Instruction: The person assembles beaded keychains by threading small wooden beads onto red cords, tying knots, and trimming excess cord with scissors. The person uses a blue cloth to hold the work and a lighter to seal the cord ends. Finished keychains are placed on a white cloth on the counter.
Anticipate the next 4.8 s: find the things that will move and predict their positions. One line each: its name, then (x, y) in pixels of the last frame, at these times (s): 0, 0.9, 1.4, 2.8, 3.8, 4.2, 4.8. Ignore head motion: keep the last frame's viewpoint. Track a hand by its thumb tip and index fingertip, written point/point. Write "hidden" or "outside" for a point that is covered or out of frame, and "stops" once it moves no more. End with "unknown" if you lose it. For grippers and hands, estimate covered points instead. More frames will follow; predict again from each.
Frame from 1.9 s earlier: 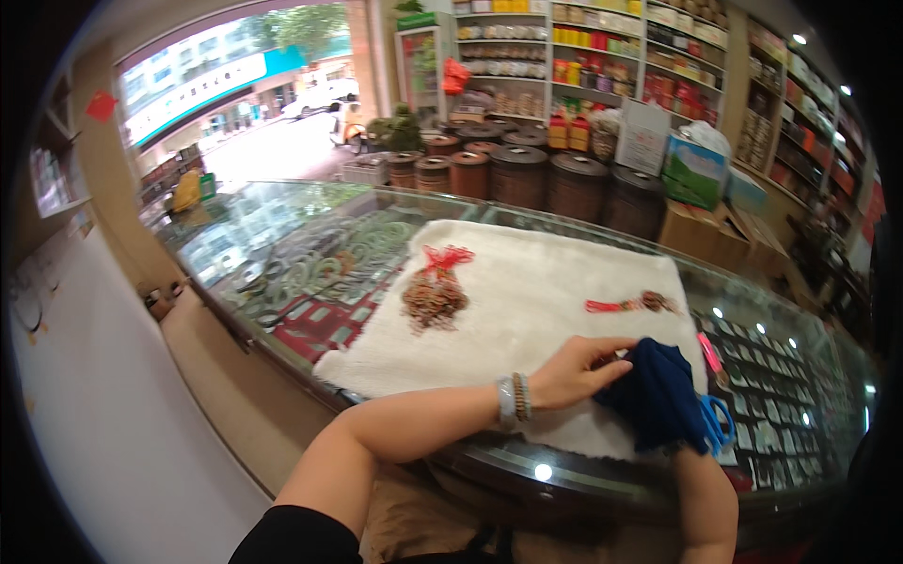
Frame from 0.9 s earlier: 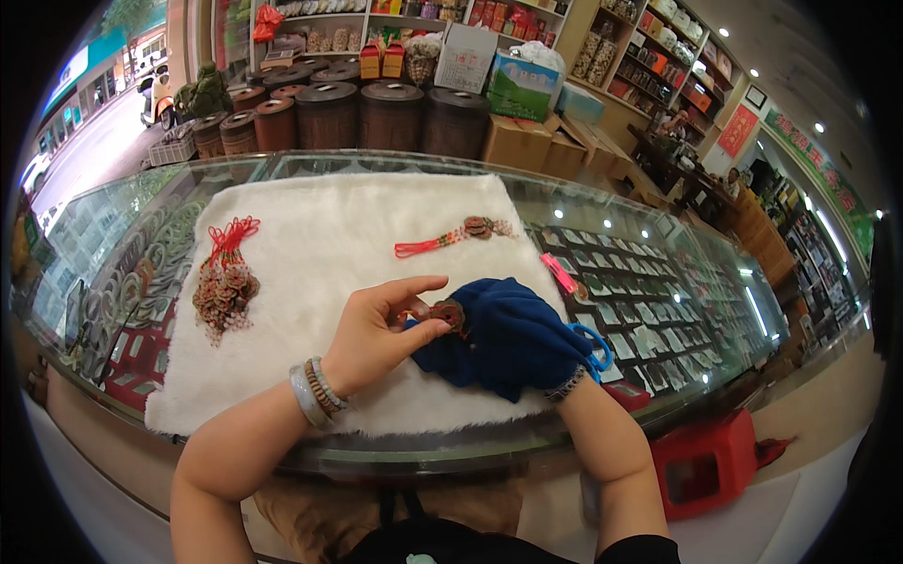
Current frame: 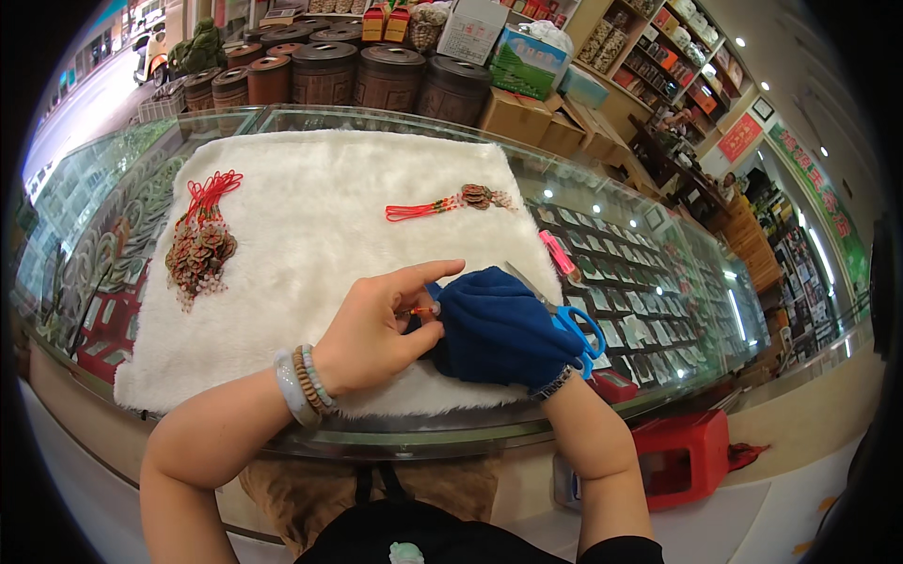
coin charm keychain with red cord: (425, 309) (441, 307) (448, 310) (438, 300) (435, 285) (429, 316) (386, 289)
left hand: (434, 330)/(460, 265) (414, 297)/(444, 260) (440, 317)/(451, 293) (435, 288)/(430, 301) (413, 256)/(427, 275) (437, 289)/(436, 293) (397, 258)/(408, 268)
right hand: (438, 331)/(436, 319) (444, 333)/(436, 302) (458, 345)/(454, 323) (437, 334)/(426, 320) (453, 316)/(458, 307) (434, 341)/(434, 320) (460, 329)/(466, 305)

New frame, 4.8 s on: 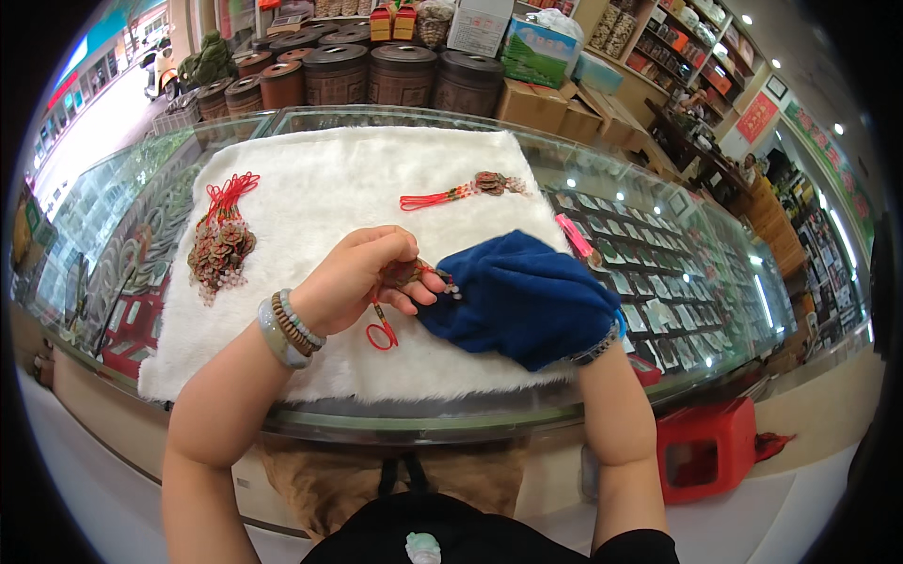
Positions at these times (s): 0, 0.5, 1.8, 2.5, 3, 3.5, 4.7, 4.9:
blue cloth: (519, 299) (542, 213) (517, 234) stops
coin charm keychain with red cord: (401, 276) (391, 284) (400, 326) (402, 327) (398, 329) (392, 324) (404, 314) (403, 311)
blue-handled scissors: (619, 321) (619, 321) (619, 321) (619, 321) (583, 315) (627, 335) (523, 337) (520, 335)
left hand: (410, 245)/(422, 254) (415, 256)/(439, 255) (439, 305)/(445, 304) (445, 302)/(448, 309) (448, 300)/(449, 305) (450, 282)/(455, 288) (448, 262)/(462, 275) (443, 262)/(458, 273)
right hand: (476, 313)/(481, 289) (538, 198)/(551, 180) (460, 292)/(453, 301) (506, 259)/(498, 266) (579, 320)/(597, 290) (638, 354)/(646, 341) (497, 373)/(538, 348) (498, 366)/(540, 350)

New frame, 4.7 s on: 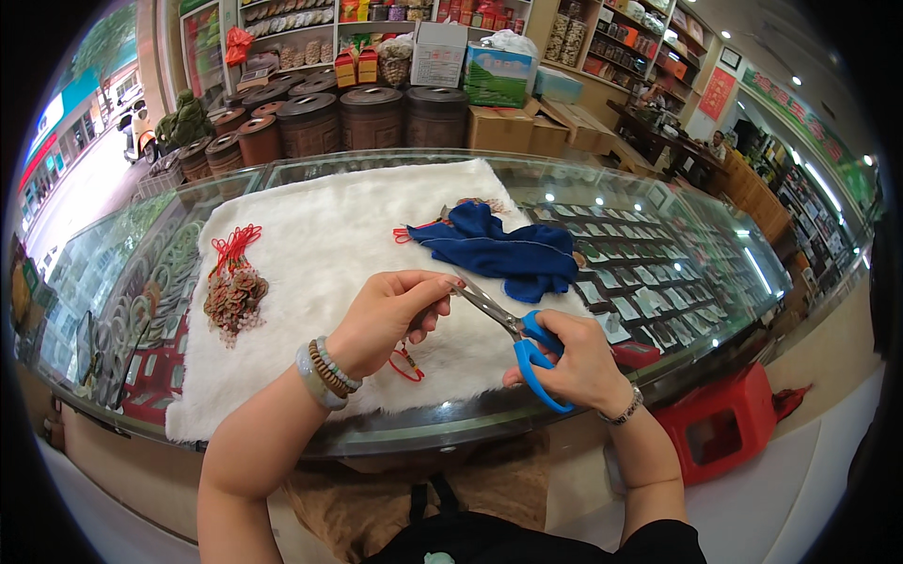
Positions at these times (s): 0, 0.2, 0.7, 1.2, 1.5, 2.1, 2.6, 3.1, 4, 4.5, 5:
blue cloth: (501, 251) (501, 251) (501, 251) (501, 251) (501, 251) (501, 251) (501, 251) (501, 251) (622, 254) (614, 279) (614, 279)
coin charm keychain with red cord: (413, 331) (412, 330) (412, 325) (406, 332) (407, 329) (407, 327) (407, 328) (405, 319) (402, 327) (405, 326) (498, 509)
blue-handled scissors: (521, 331) (517, 330) (517, 332) (516, 336) (514, 335) (521, 335) (639, 311) (641, 325) stops
pink lighter: hidden hidden hidden hidden hidden hidden hidden hidden (558, 241) (565, 229) (568, 454)
left hand: (445, 279)/(459, 290) (441, 280)/(455, 289) (438, 281)/(447, 297) (436, 283)/(448, 295) (434, 284)/(444, 296) (436, 282)/(450, 295) (437, 274)/(454, 287) (434, 278)/(448, 286) (435, 278)/(447, 291) (438, 282)/(450, 295) (485, 495)/(501, 486)
right hand: (504, 372)/(538, 344) (504, 366)/(539, 346) (499, 374)/(530, 350) (505, 363)/(526, 354) (499, 364)/(525, 357) (509, 357)/(526, 353) (629, 316)/(653, 327) (594, 288)/(611, 254) (639, 193)/(641, 206) (551, 231)/(556, 230) (552, 466)/(545, 459)

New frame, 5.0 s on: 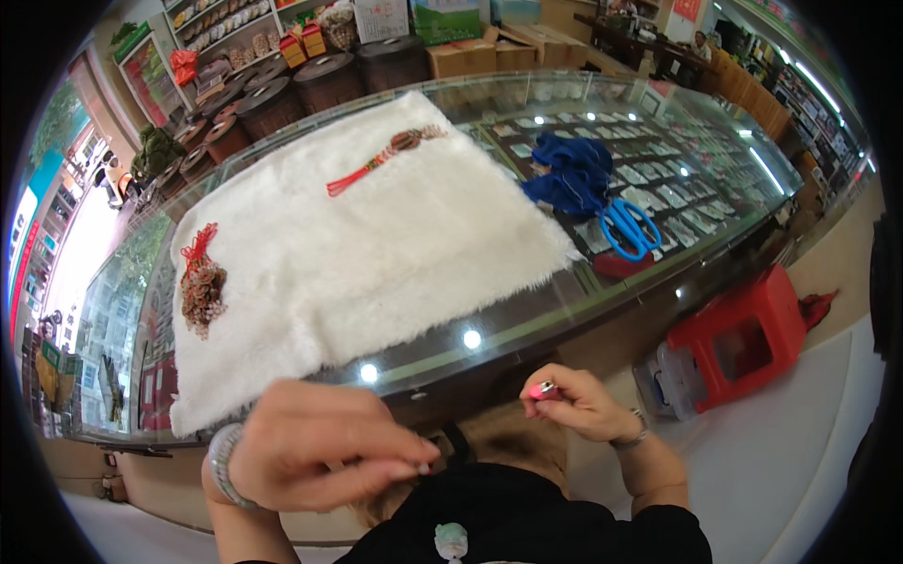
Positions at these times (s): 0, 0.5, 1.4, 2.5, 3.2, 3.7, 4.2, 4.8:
coin charm keychain with red cord: (419, 467) (453, 436) (448, 436) (434, 427) (433, 427) (436, 431) (426, 441) (427, 438)
pink lighter: (542, 391) (495, 438) (481, 429) (457, 424) (455, 424) (462, 410) (470, 424) (474, 421)
left hand: (405, 450)/(419, 440) (448, 432)/(459, 431) (447, 432)/(451, 429) (439, 423)/(441, 418) (437, 420)/(438, 417) (432, 422)/(441, 423) (419, 425)/(439, 421) (421, 430)/(438, 415)
right hand: (533, 405)/(524, 398) (469, 441)/(468, 425) (456, 437)/(461, 424) (442, 427)/(445, 414) (440, 429)/(445, 415) (450, 416)/(444, 415) (445, 437)/(435, 435) (444, 433)/(438, 433)

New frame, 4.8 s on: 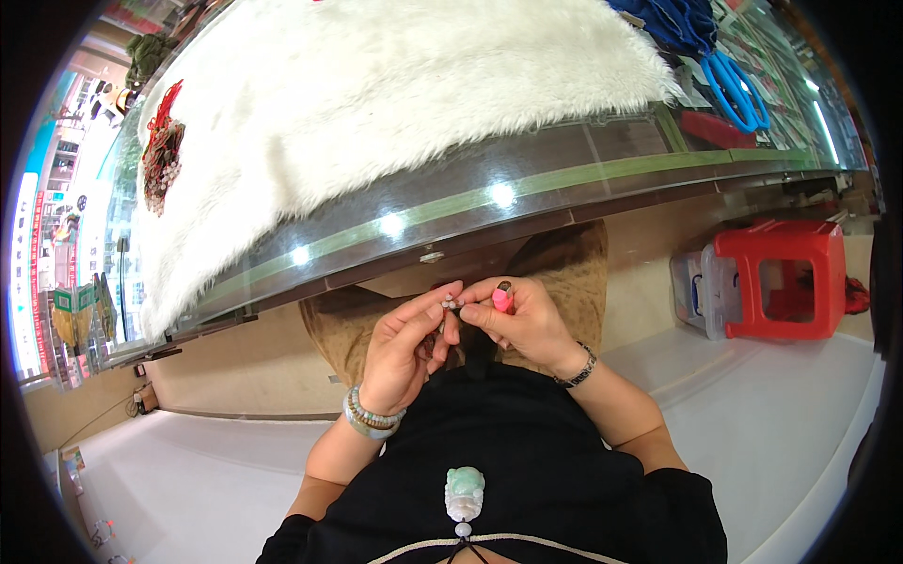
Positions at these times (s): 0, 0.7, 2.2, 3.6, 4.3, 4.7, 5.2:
coin charm keychain with red cord: (440, 316) (436, 336) hidden (468, 309) (457, 302) (455, 305) (456, 311)
pink lighter: (502, 296) (500, 289) (500, 290) (521, 280) (497, 314) (495, 319) (508, 309)
left hand: (433, 305)/(457, 284) (408, 301)/(442, 273) (459, 325)/(453, 310) (475, 309)/(469, 291) (474, 300)/(475, 289) (473, 303)/(480, 294) (466, 308)/(475, 295)
right hand: (463, 311)/(455, 309) (473, 284)/(463, 290) (467, 305)/(477, 307) (489, 287)/(484, 290) (482, 302)/(474, 290) (482, 306)/(475, 296) (480, 308)/(480, 294)

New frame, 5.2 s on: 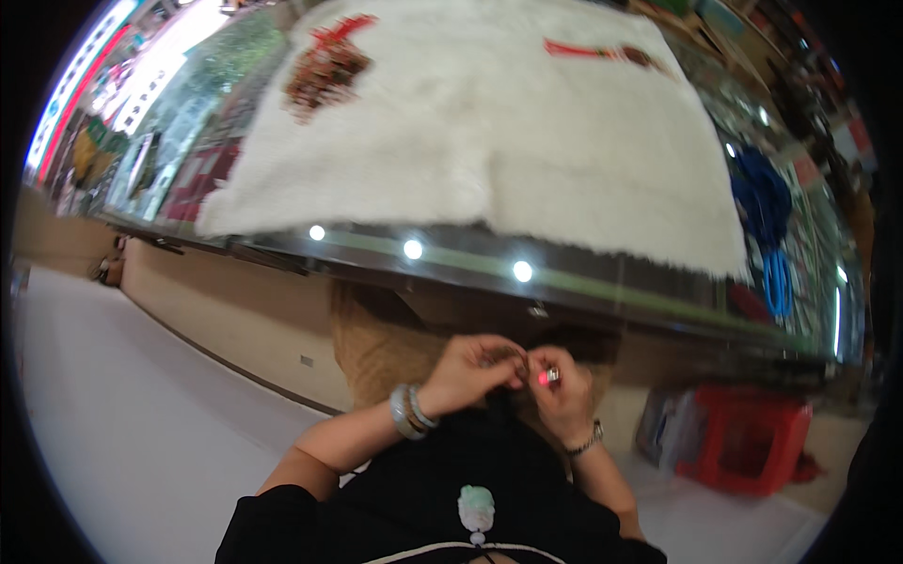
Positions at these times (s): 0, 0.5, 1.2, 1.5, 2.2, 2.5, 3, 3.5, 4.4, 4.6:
coin charm keychain with red cord: (505, 361) (494, 359) (496, 364) (496, 362) (506, 363) (506, 361) (502, 351) (500, 351) (492, 355) (488, 354)
pink lighter: (549, 376) (546, 387) (535, 385) (541, 380) (549, 376) (531, 375) (521, 359) (519, 361) (539, 355) (541, 352)
right hand: (527, 366)/(531, 356) (525, 371)/(530, 356) (516, 375)/(531, 361) (518, 373)/(531, 359) (521, 369)/(527, 371) (511, 374)/(524, 362) (510, 360)/(518, 350) (507, 360)/(514, 348) (514, 356)/(518, 354) (519, 348)/(521, 346)

